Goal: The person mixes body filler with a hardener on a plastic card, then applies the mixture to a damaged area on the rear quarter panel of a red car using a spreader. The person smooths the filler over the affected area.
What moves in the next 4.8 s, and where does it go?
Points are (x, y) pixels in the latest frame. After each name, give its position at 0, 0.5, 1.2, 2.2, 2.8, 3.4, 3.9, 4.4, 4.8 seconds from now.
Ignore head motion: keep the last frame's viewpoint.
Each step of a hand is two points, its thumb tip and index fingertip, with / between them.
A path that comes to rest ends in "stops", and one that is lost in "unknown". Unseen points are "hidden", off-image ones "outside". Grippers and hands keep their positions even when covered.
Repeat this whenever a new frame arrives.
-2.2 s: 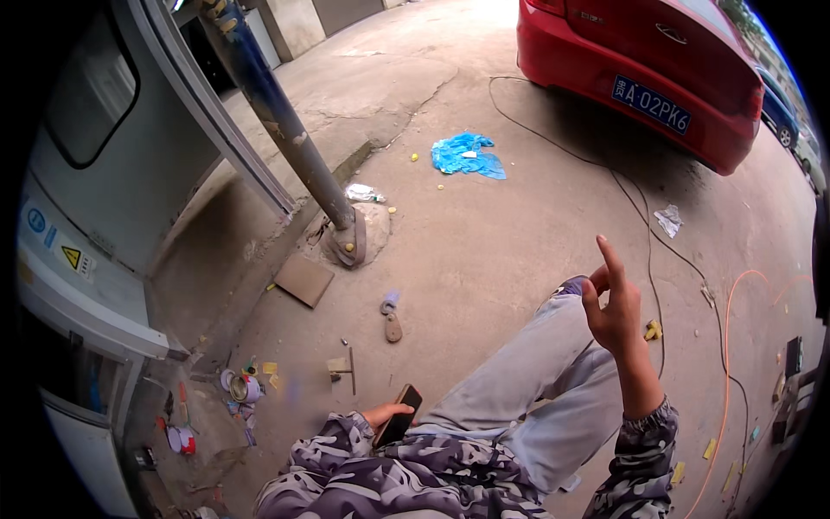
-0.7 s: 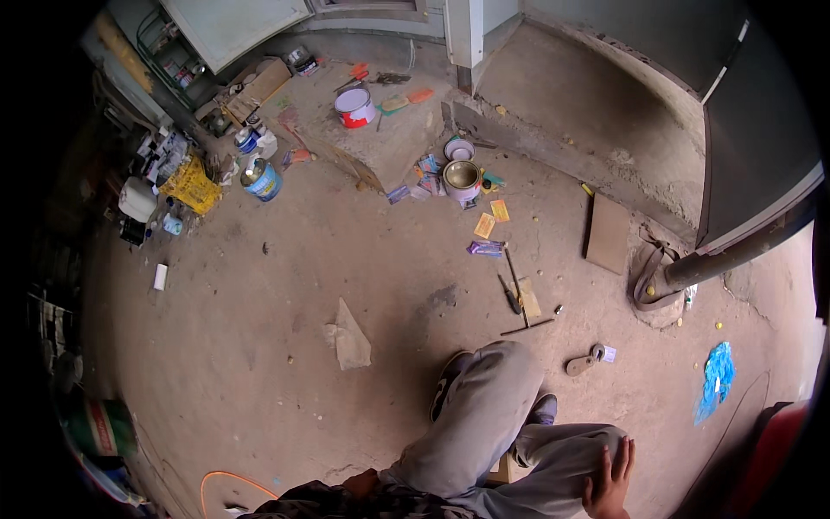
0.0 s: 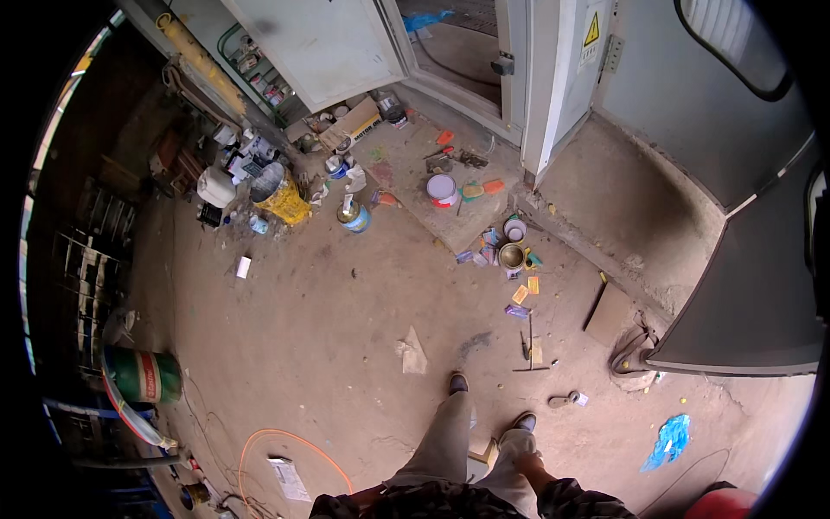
green mixing card: hidden (376, 156) (376, 156) (376, 156) (381, 159) (318, 169) (318, 188) (312, 199) (311, 203)
yellowish green-stained spreader: hidden hidden hidden (388, 149) (385, 158) (314, 164) (301, 177) (308, 194) (318, 198)
left hand: (408, 453)/(403, 447) (358, 445)/(359, 442) (310, 350)/(314, 354) (320, 253)/(318, 258) (332, 262)/(331, 268) (313, 178)/(308, 182) (318, 192)/(319, 191) (313, 202)/(315, 203) (314, 207)/(316, 207)
right hand: (515, 465)/(522, 460) (502, 376)/(506, 376) (441, 251)/(446, 253) (384, 161)/(399, 146) (390, 166)/(395, 156) (323, 161)/(324, 166) (304, 176)/(300, 180) (312, 189)/(307, 199) (319, 196)/(317, 203)

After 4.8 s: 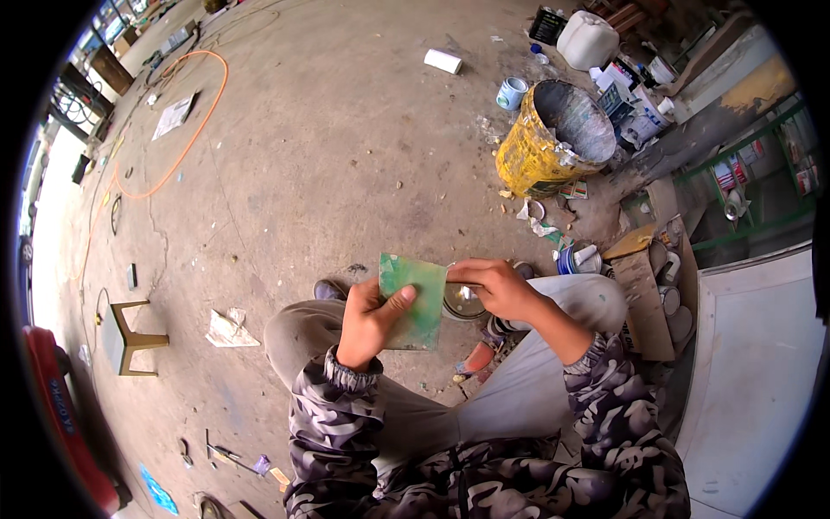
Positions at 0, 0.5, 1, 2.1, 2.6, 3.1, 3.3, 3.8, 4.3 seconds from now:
green mixing card: (411, 301) (434, 299) (413, 298) (500, 347) (431, 287) (436, 291) (442, 303) (453, 286) (461, 320)
yellowish green-stained spreader: (467, 283) (479, 256) (467, 247) (497, 281) (481, 280) (499, 264) (476, 279) (481, 286) (490, 274)
left hand: (413, 290)/(420, 289) (431, 290)/(439, 282) (414, 286)/(415, 280) (499, 338)/(505, 335) (423, 293)/(420, 280) (433, 296)/(429, 286) (430, 295)/(432, 288) (456, 309)/(449, 275) (464, 331)/(467, 318)
right hand: (470, 287)/(448, 280) (489, 269)/(467, 236) (470, 257)/(455, 245) (482, 259)/(450, 263) (479, 267)/(473, 259) (501, 257)/(493, 255) (475, 285)/(466, 280) (481, 272)/(475, 271) (495, 259)/(487, 260)

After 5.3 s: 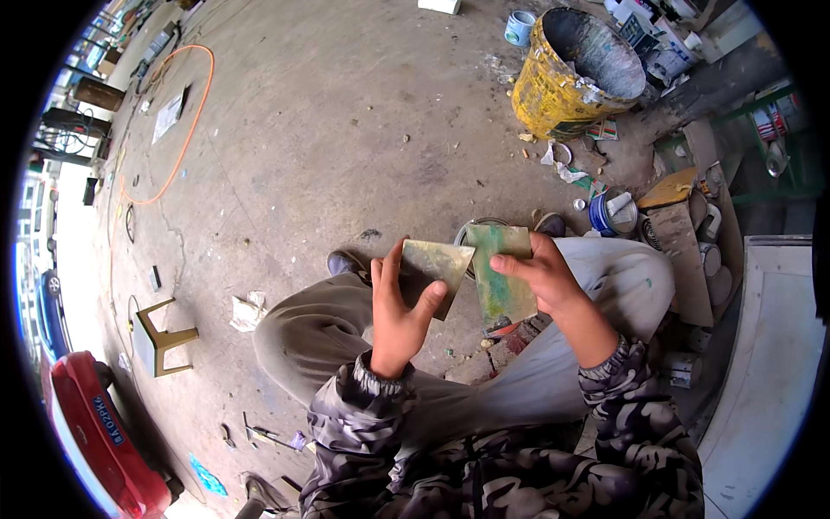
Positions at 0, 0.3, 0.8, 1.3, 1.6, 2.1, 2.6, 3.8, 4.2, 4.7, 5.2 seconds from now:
green mixing card: (432, 275) (445, 287) (463, 322) (426, 296) (429, 296) (411, 290) (232, 351) (397, 178) (335, 167) (338, 170) (345, 193)
yellowish green-stained spreader: (502, 270) (508, 257) (483, 273) (546, 204) (483, 236) (490, 199) (663, 243) (379, 127) hidden hidden hidden
white hardener tube: hidden hidden (517, 244) (517, 244) (517, 244) (517, 244) (517, 244) (498, 247) (499, 203) (471, 193) (471, 193)
round metal can lid: (475, 231) (475, 231) (475, 231) (475, 231) (475, 231) (475, 231) (475, 231) (475, 231) (475, 231) (431, 258) (455, 250)
left hand: (442, 282)/(407, 244) (446, 287)/(444, 261) (469, 293)/(474, 276) (411, 270)/(452, 271) (419, 276)/(422, 264) (398, 273)/(395, 259) (210, 372)/(175, 324) (391, 150)/(403, 147) (298, 136)/(321, 134) (290, 135)/(311, 141) (317, 149)/(337, 153)
right hand: (496, 254)/(488, 245) (503, 246)/(501, 238) (472, 270)/(475, 259) (536, 193)/(540, 184) (486, 237)/(481, 230) (499, 195)/(491, 189) (675, 261)/(677, 240) (509, 241)/(502, 219) (495, 216)/(491, 195) (505, 243)/(505, 219) (519, 221)/(525, 217)

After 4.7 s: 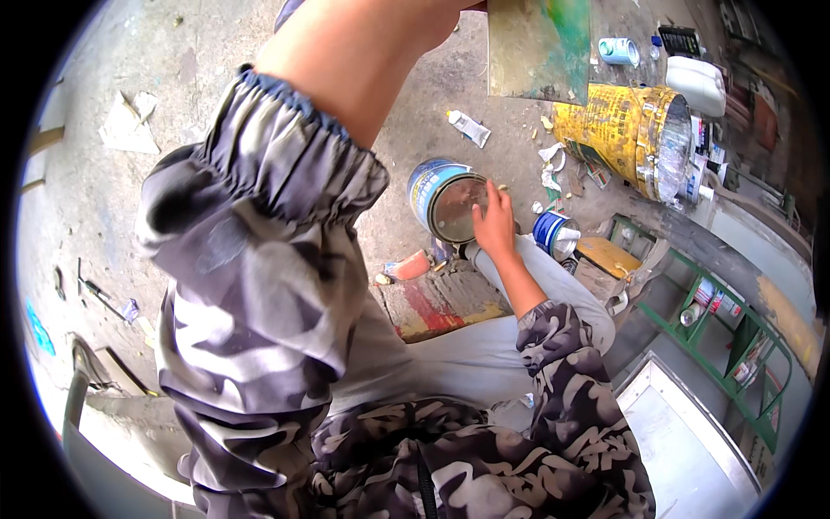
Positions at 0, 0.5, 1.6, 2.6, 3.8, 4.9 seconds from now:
green mixing card: (539, 39) (487, 63) (558, 208) (394, 239) (432, 267) (389, 256)
yellowish green-stained spreader: hidden hidden (601, 225) hidden (438, 226) (451, 215)
round metal can lid: (460, 208) (481, 208) (449, 154) stops
left hand: outside outside/(543, 15) (598, 176)/(582, 169) (396, 219)/(401, 203) (428, 246)/(433, 242) (395, 237)/(397, 240)
right hand: (474, 203)/(490, 183) (513, 203)/(515, 199) (539, 295)/(538, 278) (463, 226)/(461, 226) (444, 216)/(444, 209) (465, 219)/(459, 208)

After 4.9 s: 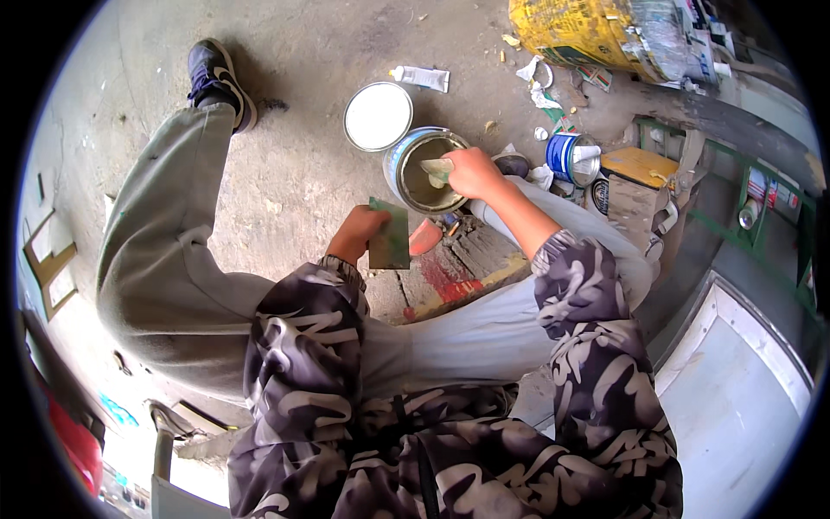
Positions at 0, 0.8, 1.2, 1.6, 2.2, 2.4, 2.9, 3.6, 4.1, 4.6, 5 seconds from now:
green mixing card: (389, 235) (592, 395) (602, 453) (575, 441) (535, 339) (528, 335) (564, 373) (284, 160) (353, 186) stops
yellowish green-stained spreader: (438, 171) (674, 392) (673, 411) (669, 289) (631, 283) (685, 248) (633, 289) hidden hidden hidden hidden
left hand: (388, 214)/(393, 216) (582, 415)/(612, 340) (568, 485)/(563, 467) (541, 469)/(534, 452) (505, 364)/(492, 336) (501, 361)/(497, 323) (541, 399)/(549, 348) (282, 167)/(274, 111) (354, 188)/(355, 168) (353, 190)/(358, 174) (359, 190)/(362, 174)
right hand: (454, 171)/(446, 160) (682, 395)/(695, 418) (668, 401)/(686, 437) (666, 325)/(695, 319) (648, 310)/(661, 292) (685, 296)/(685, 260) (644, 311)/(649, 298) (455, 178)/(450, 171) (403, 171)/(401, 170) (397, 165)/(398, 164) (392, 152)/(389, 154)

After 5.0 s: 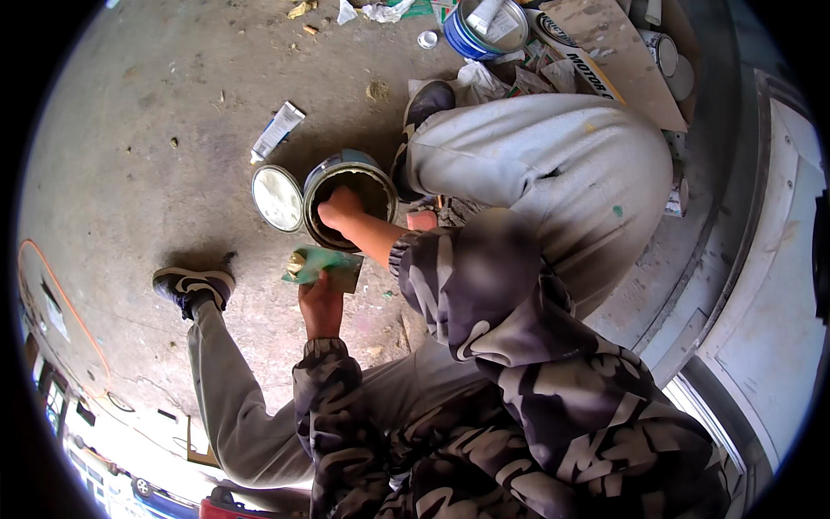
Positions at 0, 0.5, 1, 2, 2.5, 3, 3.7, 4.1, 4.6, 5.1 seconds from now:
green mixing card: (324, 269) (321, 260) (306, 265) outside outside outside outside outside outside outside
blue body filler can: (349, 200) (335, 193) (332, 199) stops
left hand: (322, 273)/(317, 254) (320, 265)/(315, 245) (307, 268)/(300, 245) outside outside outside outside outside outside outside

